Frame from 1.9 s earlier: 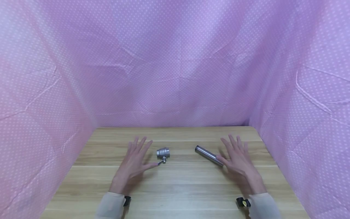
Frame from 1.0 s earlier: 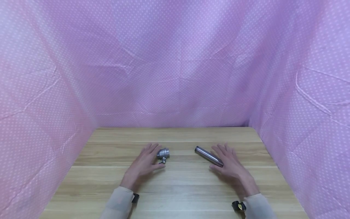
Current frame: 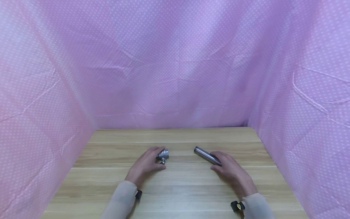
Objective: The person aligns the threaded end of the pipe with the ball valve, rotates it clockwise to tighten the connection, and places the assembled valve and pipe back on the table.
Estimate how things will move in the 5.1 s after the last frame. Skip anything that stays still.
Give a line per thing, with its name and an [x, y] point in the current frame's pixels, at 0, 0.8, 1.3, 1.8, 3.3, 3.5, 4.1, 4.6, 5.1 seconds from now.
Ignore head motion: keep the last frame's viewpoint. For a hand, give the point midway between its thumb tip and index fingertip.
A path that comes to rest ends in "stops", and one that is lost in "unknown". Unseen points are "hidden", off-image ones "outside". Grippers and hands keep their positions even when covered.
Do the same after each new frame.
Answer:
metal ball valve: [162, 155] [162, 155] [161, 155] [163, 153] [171, 155] stops
threaded steel pipe: [208, 157] [208, 156] [208, 156] [209, 153] [201, 152] [200, 152] [200, 153] stops
left hand: [164, 158] [162, 160] [162, 160] [164, 156] [173, 160] stops
right hand: [210, 161] [211, 162] [213, 160] [214, 158] [210, 152] [209, 153] [208, 153] [207, 155] [208, 157]

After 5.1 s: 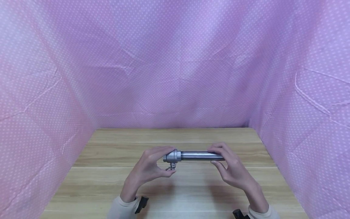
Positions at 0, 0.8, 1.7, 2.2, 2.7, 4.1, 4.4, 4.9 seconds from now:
right hand: [209, 158] [212, 156] [214, 158] [214, 157] [215, 158] stops

